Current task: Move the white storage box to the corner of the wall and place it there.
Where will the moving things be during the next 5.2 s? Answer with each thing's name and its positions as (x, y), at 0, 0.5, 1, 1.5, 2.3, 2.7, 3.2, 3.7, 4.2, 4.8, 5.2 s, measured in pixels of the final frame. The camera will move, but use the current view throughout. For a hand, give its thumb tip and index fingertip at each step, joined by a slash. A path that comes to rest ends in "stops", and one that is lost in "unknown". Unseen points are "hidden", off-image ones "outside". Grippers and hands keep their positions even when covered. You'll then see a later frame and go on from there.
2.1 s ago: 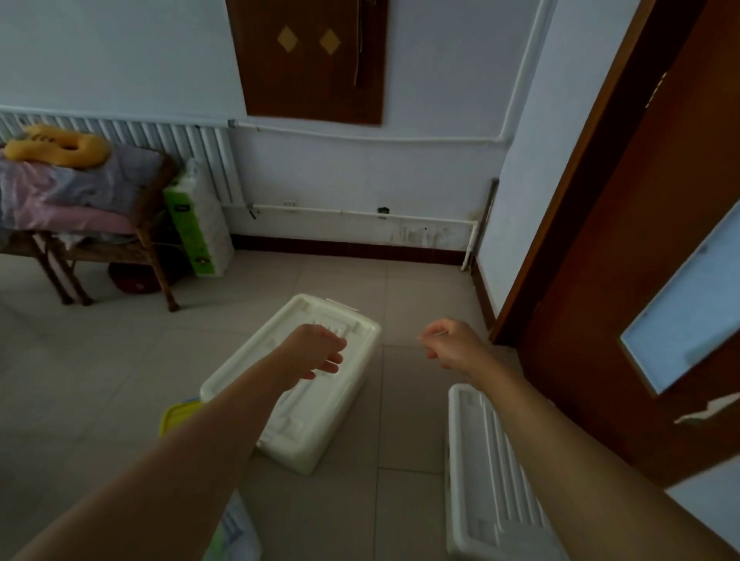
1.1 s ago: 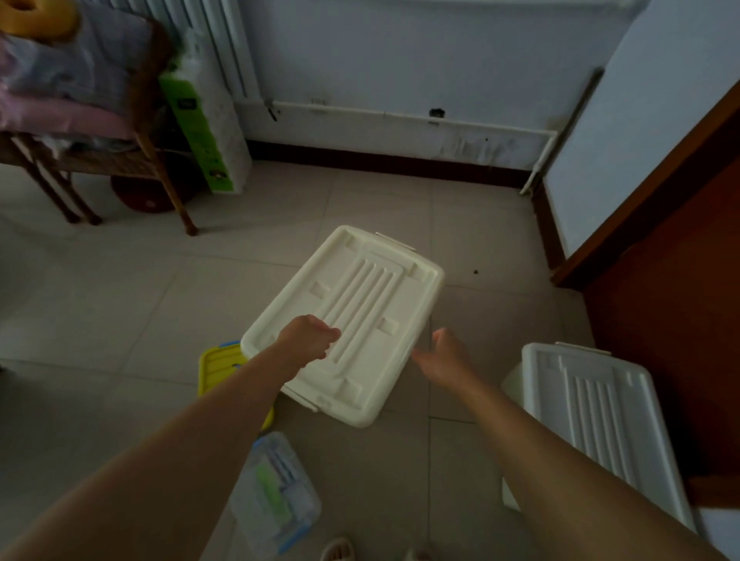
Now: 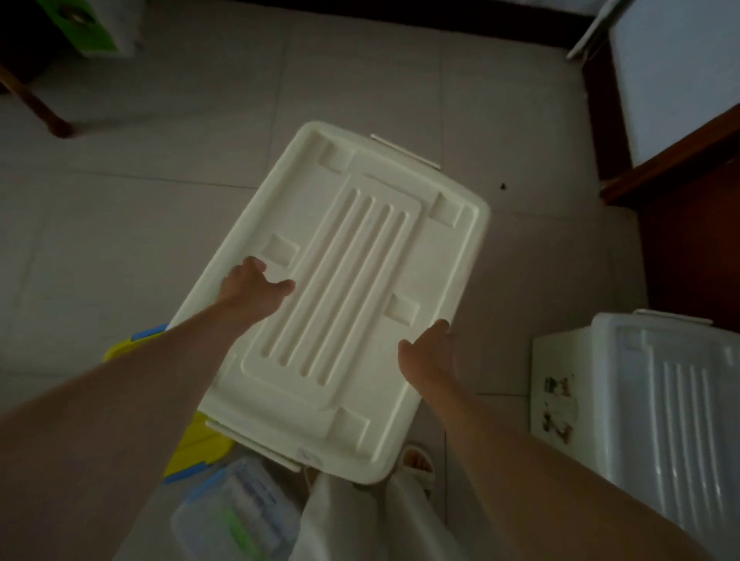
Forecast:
large cream-white storage box: (332, 295) (332, 295) (338, 289) (336, 291) (367, 276) (427, 234) (511, 166) (528, 89) (558, 19) outside outside
left hand: (293, 279)/(261, 263) (268, 271)/(231, 240) (250, 245)/(220, 242) (251, 233)/(220, 250) (274, 218)/(234, 243) (333, 149)/(278, 178) (436, 57)/(373, 80) outside outside outside outside
right hand: (410, 340)/(437, 329) (412, 339)/(454, 327) (428, 318)/(463, 317) (438, 305)/(454, 332) (506, 263)/(524, 289) (610, 204)/(617, 241) (733, 124)/(735, 162) (718, 61)/(714, 106) outside/(708, 51) outside/(660, 25) outside/(631, 40)

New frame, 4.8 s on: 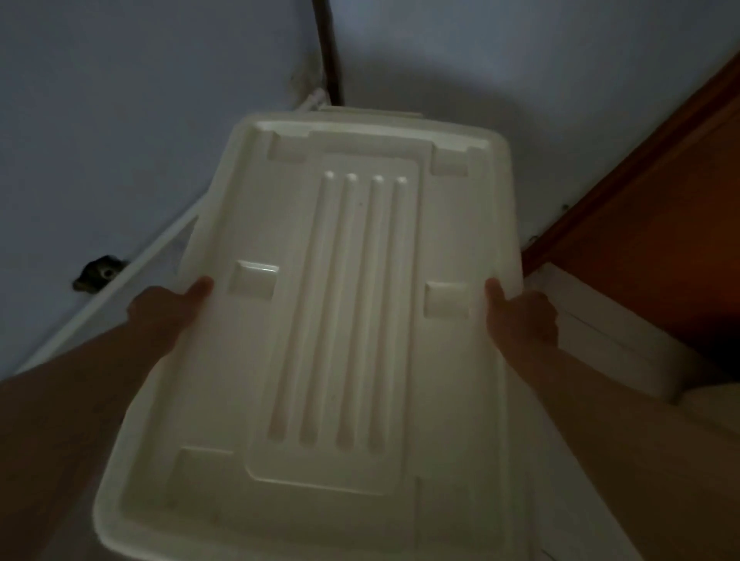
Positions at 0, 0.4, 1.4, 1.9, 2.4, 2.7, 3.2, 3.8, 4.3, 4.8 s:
large cream-white storage box: (345, 310) (336, 282) (311, 275) (312, 268) (312, 268) (312, 268) (312, 268) (312, 268) (312, 268) (320, 264)
left hand: (213, 274)/(181, 302) (229, 235)/(192, 248) (240, 218)/(212, 219) (245, 222)/(217, 214) (302, 268)/(266, 245) (317, 290)/(281, 278) (302, 357)/(262, 334) (375, 362)/(317, 348) (391, 367)/(351, 348) (372, 367)/(350, 355)
right hand: (494, 273)/(526, 300) (465, 270)/(492, 304) (400, 293)/(418, 326) (394, 296)/(419, 318) (397, 290)/(433, 290) (397, 290)/(431, 283) (406, 320)/(432, 303) (455, 290)/(454, 268) (450, 287)/(423, 268) (438, 305)/(425, 293)

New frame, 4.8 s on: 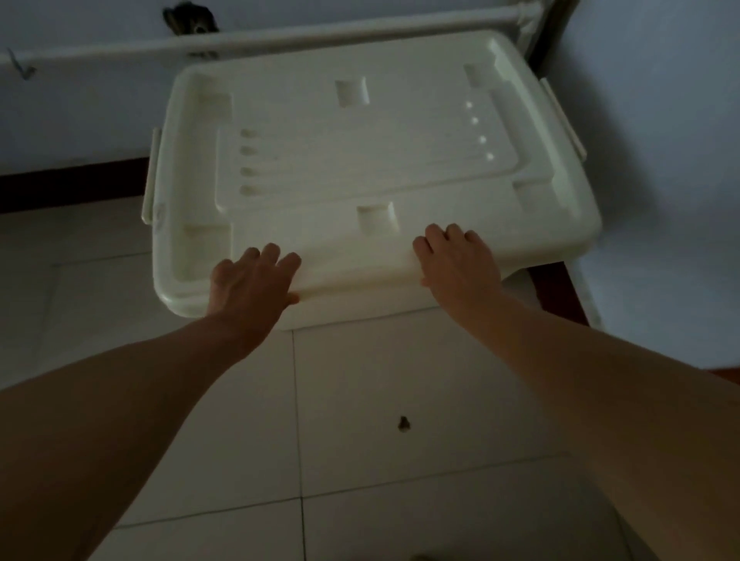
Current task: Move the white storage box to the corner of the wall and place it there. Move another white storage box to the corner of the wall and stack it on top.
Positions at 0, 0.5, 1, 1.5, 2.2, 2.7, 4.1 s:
large cream-white storage box: (368, 168) (388, 163) (385, 166) (389, 174) stops
left hand: (299, 290)/(291, 257) (322, 279)/(315, 244) (337, 287)/(307, 247) (352, 232)/(274, 125) unknown
right hand: (441, 309)/(437, 278) (460, 288)/(460, 258) (453, 270)/(448, 233) (521, 217)/(485, 124) unknown

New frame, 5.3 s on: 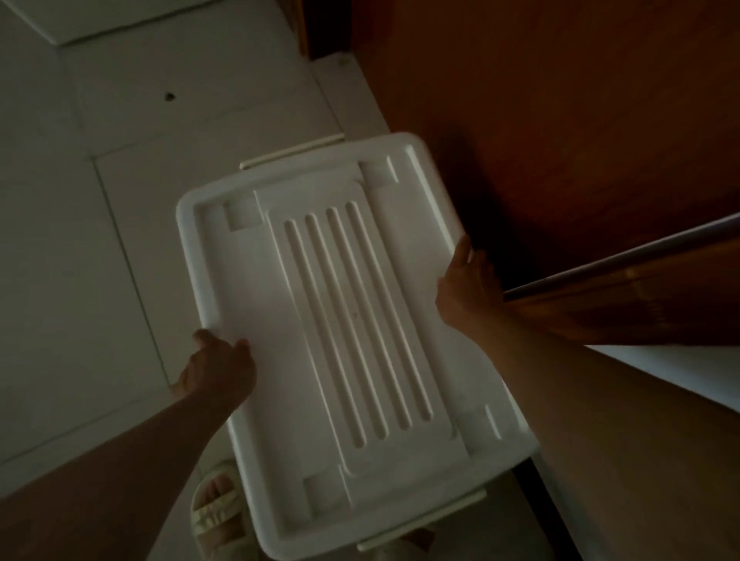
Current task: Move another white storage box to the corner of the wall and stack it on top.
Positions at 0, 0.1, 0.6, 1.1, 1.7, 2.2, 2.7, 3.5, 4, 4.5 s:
white storage box with translucent lid: (353, 330) (351, 330) (348, 330) (247, 285) hidden hidden hidden hidden outside outside
left hand: (242, 341)/(207, 343) (237, 342)/(206, 348) (226, 335)/(203, 341) outside unknown
right hand: (442, 279)/(473, 230) (438, 275)/(467, 229) (458, 265)/(475, 242) (409, 184)/(440, 178) unknown

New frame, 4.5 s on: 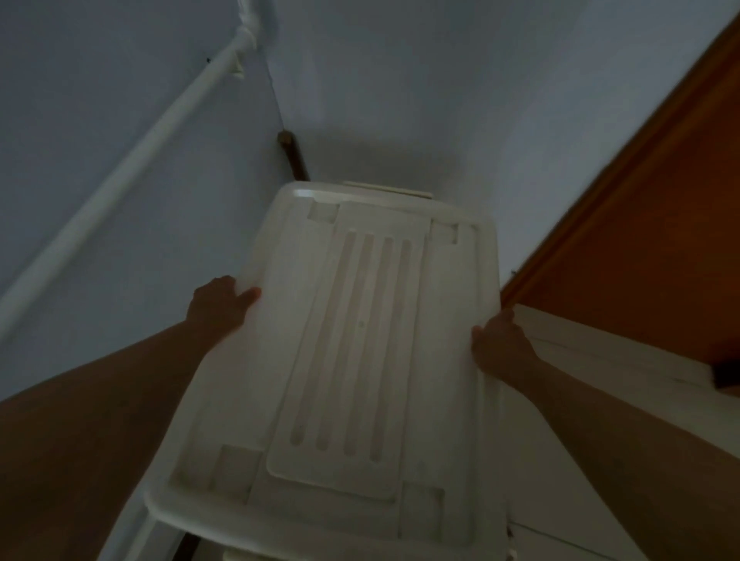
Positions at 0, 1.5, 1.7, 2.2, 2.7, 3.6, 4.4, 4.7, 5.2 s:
white storage box with translucent lid: (356, 347) (351, 334) (351, 334) (351, 334) (351, 334) (350, 321) (347, 305) (341, 316) (329, 319)
left hand: (256, 286)/(229, 292) (287, 306)/(244, 282) (298, 322)/(258, 300) (379, 381)/(313, 377) (446, 421)/(381, 418) (448, 428)/(421, 402) (430, 415)/(406, 390) (423, 434)/(396, 407) (412, 430)/(388, 411)
right hand: (484, 324)/(501, 313) (430, 326)/(464, 307) (434, 317)/(462, 297) (468, 313)/(470, 276) (509, 339)/(491, 297) (471, 305)/(466, 311) (463, 299)/(457, 300) (462, 305)/(453, 312) (438, 309)/(421, 308)

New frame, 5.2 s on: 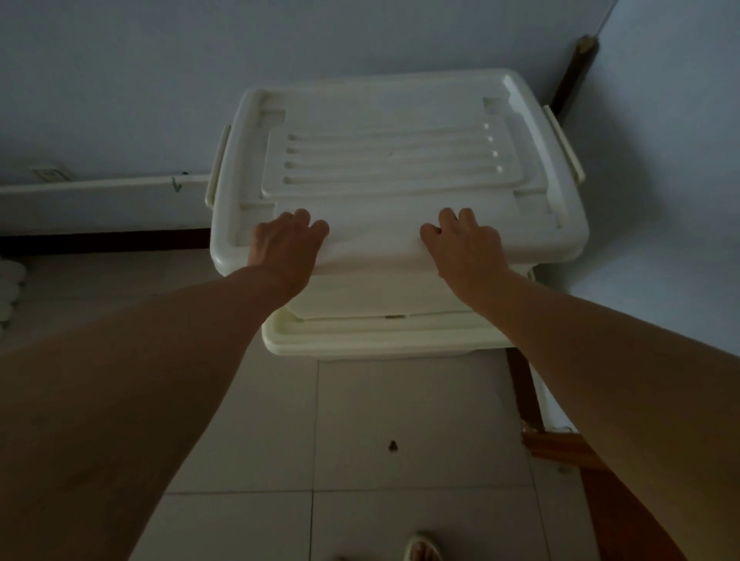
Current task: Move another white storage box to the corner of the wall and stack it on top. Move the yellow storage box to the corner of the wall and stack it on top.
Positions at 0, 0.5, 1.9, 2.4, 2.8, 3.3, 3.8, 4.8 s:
white storage box with translucent lid: (395, 176) (395, 179) (394, 189) (396, 200) stops
left hand: (303, 255)/(313, 228) (297, 256)/(311, 230) (301, 275)/(307, 242) (334, 285)/(350, 227) (341, 295)/(350, 218) (266, 398)/(270, 310) outside unknown
right hand: (448, 247)/(440, 226) (446, 256)/(438, 232) (460, 288)/(453, 239) (496, 303)/(478, 226) (535, 321)/(519, 225) (555, 445)/(543, 330) outside unknown

